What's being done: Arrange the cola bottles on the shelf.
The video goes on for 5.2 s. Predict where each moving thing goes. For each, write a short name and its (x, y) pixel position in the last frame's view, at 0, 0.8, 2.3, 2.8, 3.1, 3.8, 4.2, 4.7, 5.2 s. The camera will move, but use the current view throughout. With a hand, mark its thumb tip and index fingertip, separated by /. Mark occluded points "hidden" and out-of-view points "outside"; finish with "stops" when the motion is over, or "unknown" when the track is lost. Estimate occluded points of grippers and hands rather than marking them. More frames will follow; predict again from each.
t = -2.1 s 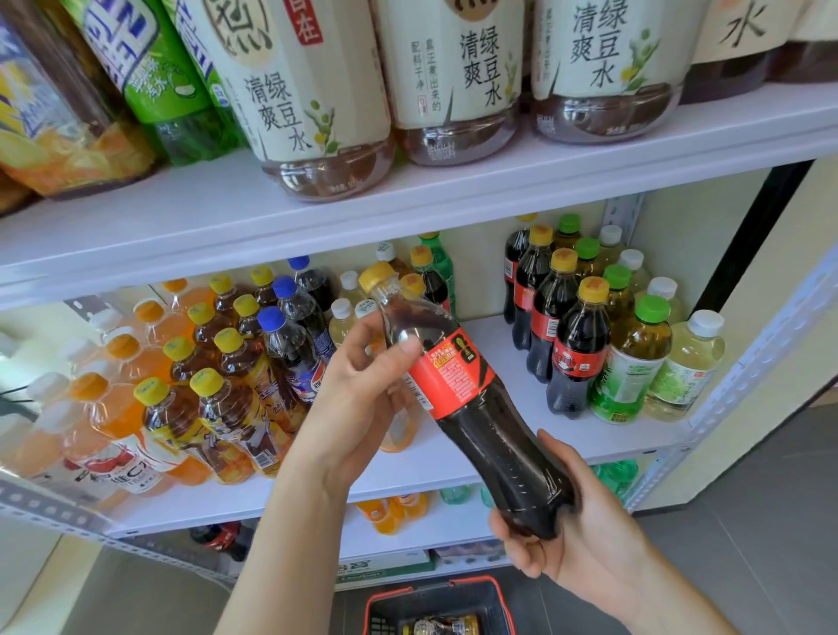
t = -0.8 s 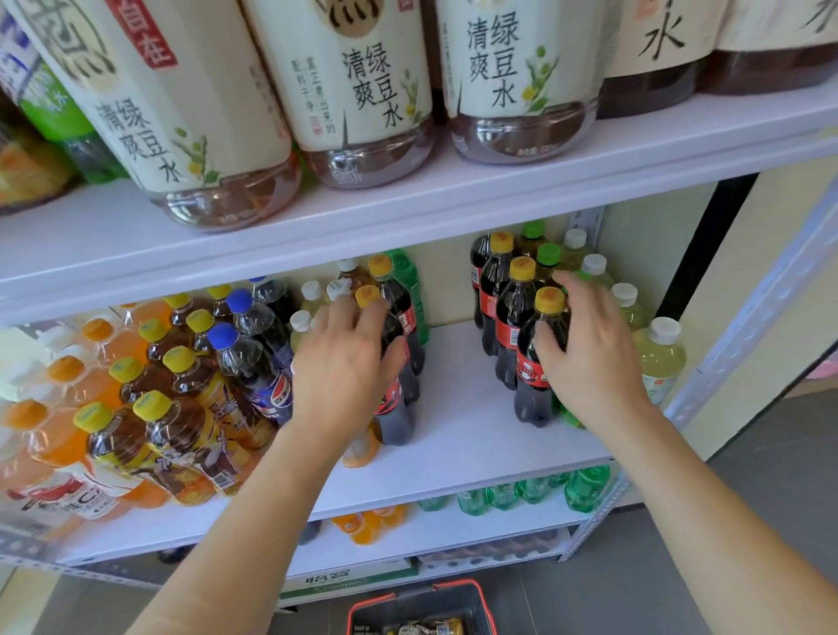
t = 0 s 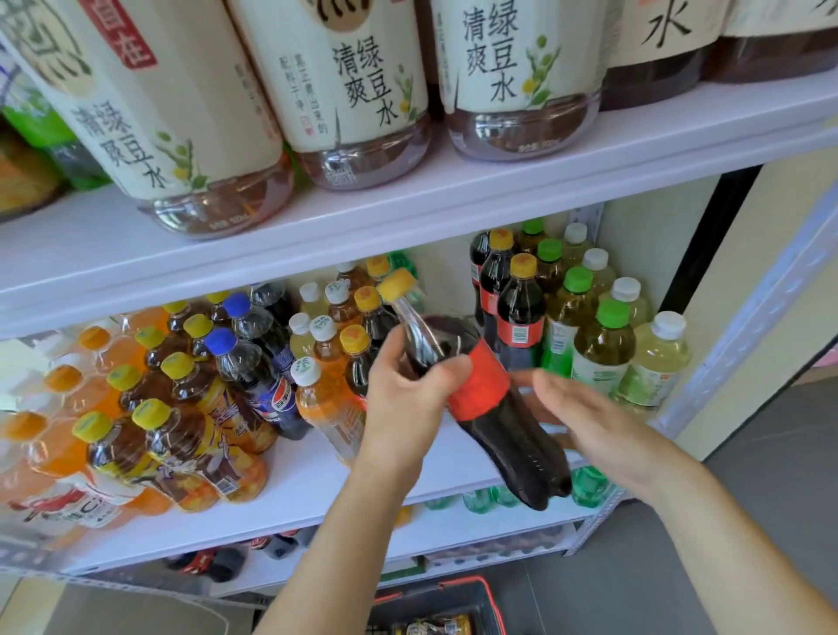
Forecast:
cola bottle with yellow cap and red label: (479, 390) (454, 388) (447, 418) (470, 385) (465, 346) (458, 282) (441, 281) stops
cola bottle with yellow cap and red label: (521, 317) (521, 317) (521, 317) (521, 317) (521, 317) (521, 317) (519, 327) (497, 415) (497, 407)
left hand: (469, 365)/(459, 332) (443, 339)/(430, 323) (387, 302)/(393, 323) (413, 296)/(394, 333) (451, 303)/(423, 297) (438, 244)/(435, 253) (474, 303)/(477, 295) (533, 381)/(528, 365) (466, 340)/(466, 338)
right hand: (528, 372)/(488, 380) (461, 485)/(492, 412) (492, 494)/(458, 467) (481, 478)/(511, 415) (512, 419)/(523, 371) (510, 293)/(514, 251) (517, 296)/(515, 250) (528, 322)/(499, 291) (540, 445)/(478, 447)

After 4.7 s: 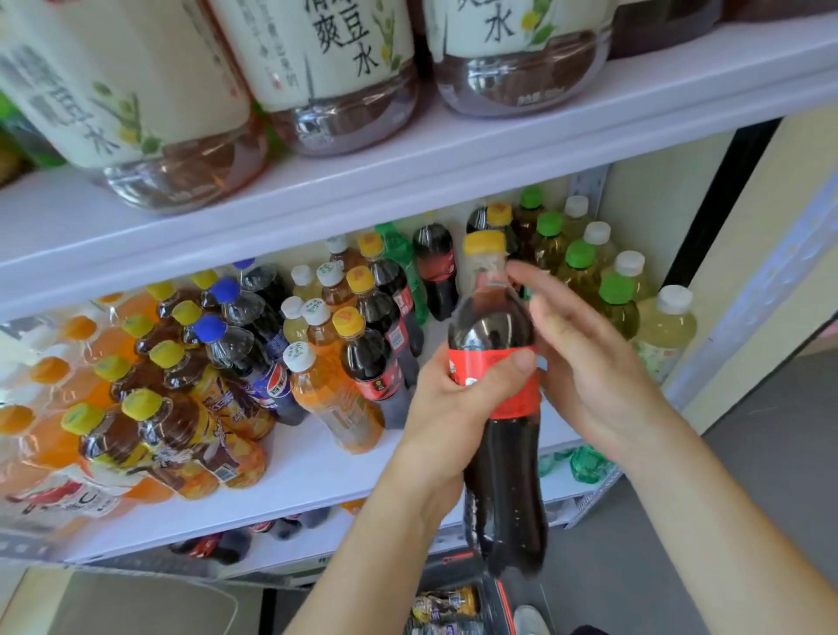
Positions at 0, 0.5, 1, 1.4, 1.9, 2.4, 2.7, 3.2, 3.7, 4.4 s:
cola bottle with yellow cap and red label: (498, 399) (498, 388) (476, 377) (451, 386) (436, 364) (460, 390) (454, 383) (453, 392) (460, 323) (445, 293)
left hand: (535, 361)/(530, 345) (463, 320)/(464, 318) (471, 330)/(465, 320) (429, 318)/(429, 300) (453, 322)/(394, 284) (410, 311)/(385, 290) (420, 304)/(368, 277) (411, 301)/(374, 283) (451, 285)/(433, 252) (429, 242)/(415, 223)
right hand: (529, 300)/(498, 267) (543, 428)/(478, 431) (547, 430)/(495, 414) (552, 424)/(478, 454) (526, 447)/(506, 414) (556, 422)/(488, 484) (545, 425)/(495, 439) (524, 473)/(514, 440) (542, 439)/(535, 402) (587, 335)/(601, 276)

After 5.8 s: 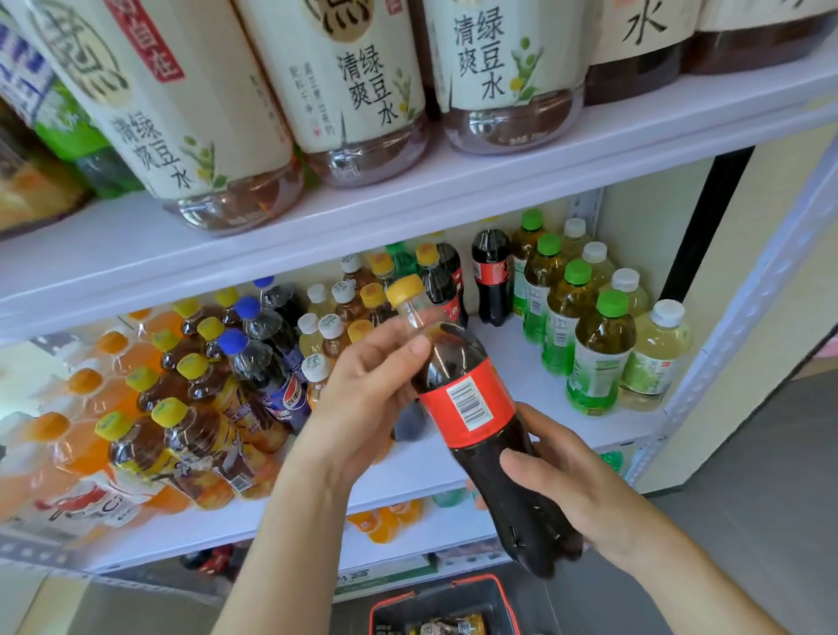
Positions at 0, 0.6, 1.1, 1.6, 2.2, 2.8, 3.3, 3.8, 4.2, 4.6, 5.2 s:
cola bottle with yellow cap and red label: (478, 419) (458, 395) (478, 399) (441, 389) (450, 392) (452, 410) (456, 419) (477, 399) (464, 332) (465, 324) (422, 312)
cola bottle with yellow cap and red label: (492, 271) (492, 271) (492, 271) (492, 271) (492, 271) (492, 271) (492, 271) (492, 271) (492, 271) (492, 271) (510, 276)
left hand: (441, 347)/(445, 321) (464, 347)/(435, 310) (451, 361)/(440, 311) (428, 325)/(422, 321) (438, 337)/(412, 306) (430, 321)/(412, 307) (411, 320)/(412, 324) (441, 324)/(414, 342) (450, 307)/(415, 302) (442, 288)/(419, 257) (508, 243)/(505, 246)
right hand: (495, 458)/(470, 418) (480, 471)/(493, 394) (527, 427)/(456, 452) (500, 448)/(498, 408) (512, 434)/(498, 416) (539, 421)/(488, 437) (532, 448)/(513, 447) (518, 453)/(505, 437) (579, 383)/(573, 342) (593, 352)/(598, 306) (607, 375)/(598, 330)

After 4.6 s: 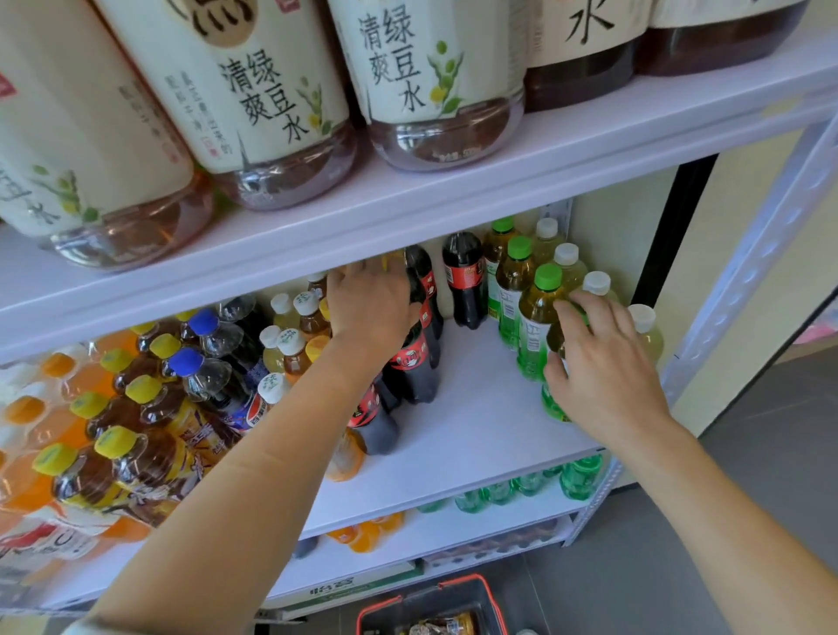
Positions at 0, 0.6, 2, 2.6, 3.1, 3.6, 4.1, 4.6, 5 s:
cola bottle with yellow cap and red label: (411, 354) (393, 320) stops
cola bottle with yellow cap and red label: (465, 275) (474, 286) (402, 459) (395, 457) (395, 457) (380, 455) (401, 486) (400, 393) (393, 381)
orange drink bottle with white cap: (342, 454) (342, 454) (342, 454) (342, 454) (342, 454) (342, 454) (342, 454) (307, 429) (323, 421)
left hand: (407, 297)/(383, 265) (476, 247)/(473, 251) (402, 391)/(352, 321) (404, 372)/(382, 335) (386, 391)/(369, 328) (397, 396)/(371, 360) (371, 426)/(351, 378) (333, 425)/(306, 376) (360, 413)/(320, 366)
right hand: (563, 362)/(567, 314) (576, 388)/(566, 341) (457, 535)/(465, 473) (440, 520)/(440, 464) (465, 473)/(411, 496) (421, 542)/(454, 456) (407, 525)/(421, 439) (407, 414)/(430, 355) (399, 391)/(428, 342)

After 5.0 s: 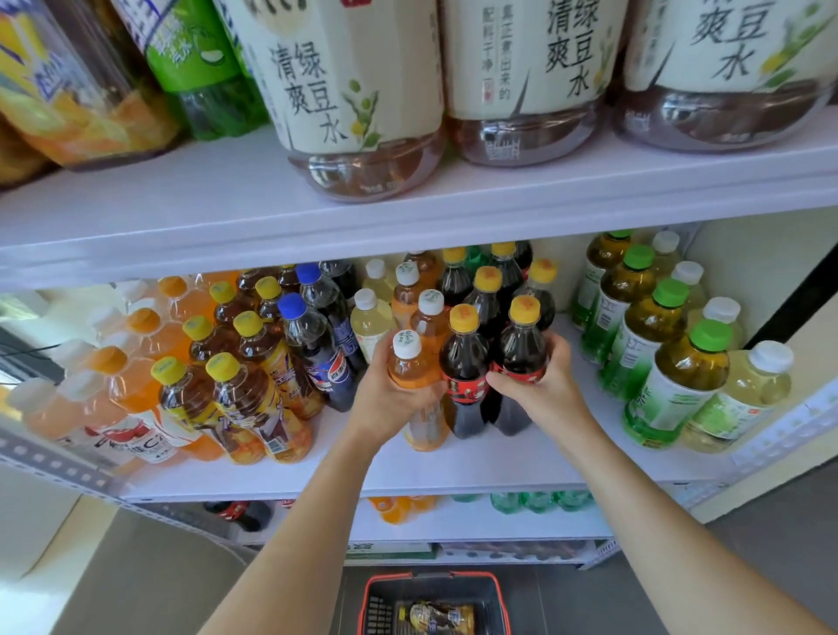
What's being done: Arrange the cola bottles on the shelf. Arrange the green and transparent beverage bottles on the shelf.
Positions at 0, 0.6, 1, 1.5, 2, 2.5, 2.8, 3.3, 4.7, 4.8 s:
cola bottle with yellow cap and red label: (519, 367) (521, 367) (526, 371) (537, 380) stops
orange drink bottle with white cap: (418, 390) (420, 389) (425, 390) (507, 403) stops
green tea bottle with green cap: (678, 386) (678, 386) (678, 386) (678, 386) (646, 405) (617, 401) (660, 431) (634, 404) (580, 312) (572, 306)
left hand: (447, 391)/(410, 337) (447, 414)/(401, 338) (438, 414)/(396, 344) (405, 404)/(415, 360) (669, 461)/(646, 370) (669, 356)/(635, 339) (674, 345)/(669, 330) (596, 299)/(579, 290) (594, 294)/(592, 260) (584, 286)/(586, 254)
right hand: (487, 378)/(525, 335) (487, 388)/(529, 317) (498, 401)/(527, 322) (695, 368)/(714, 320) (675, 379)/(666, 333) (659, 483)/(661, 405) (726, 455)/(606, 462) (741, 443)/(633, 458) (687, 319)/(692, 281) (665, 322)/(676, 273)

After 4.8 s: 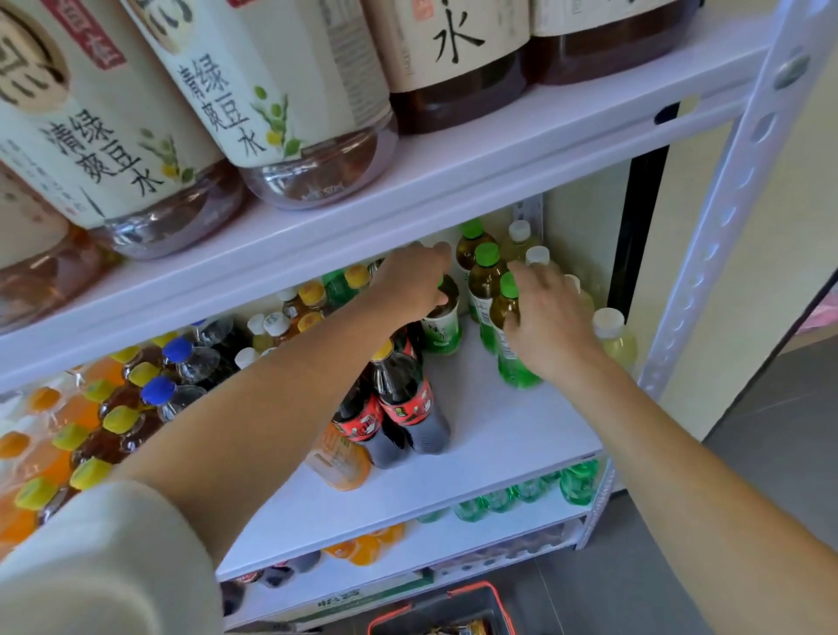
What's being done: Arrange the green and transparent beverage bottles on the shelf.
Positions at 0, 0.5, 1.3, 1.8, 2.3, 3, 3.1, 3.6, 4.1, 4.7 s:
green tea bottle with green cap: (440, 316) (443, 299) (417, 272) stops
green tea bottle with green cap: (513, 331) (512, 338) (482, 410) (491, 427) (446, 405) (466, 403) (457, 397) (478, 411) (443, 331) (434, 326)
green tea bottle with green cap: (484, 295) (484, 295) (484, 295) (484, 295) (484, 295) (484, 295) (484, 295) (484, 295) (484, 295) (485, 315)
left hand: (444, 294)/(438, 264) (426, 256)/(431, 243) (514, 388)/(517, 373) (446, 366)/(454, 350) (446, 320)/(420, 292) (433, 314)/(413, 284) (424, 307)/(393, 279) (435, 322)/(437, 320) (447, 297)/(423, 282) (427, 288)/(419, 263)
right hand: (514, 313)/(513, 264) (508, 313)/(506, 281) (505, 359)/(521, 289) (498, 453)/(473, 409) (511, 481)/(489, 421) (536, 419)/(492, 414) (523, 439)/(501, 407) (543, 420)/(487, 466) (512, 327)/(506, 297) (471, 294)/(475, 266)

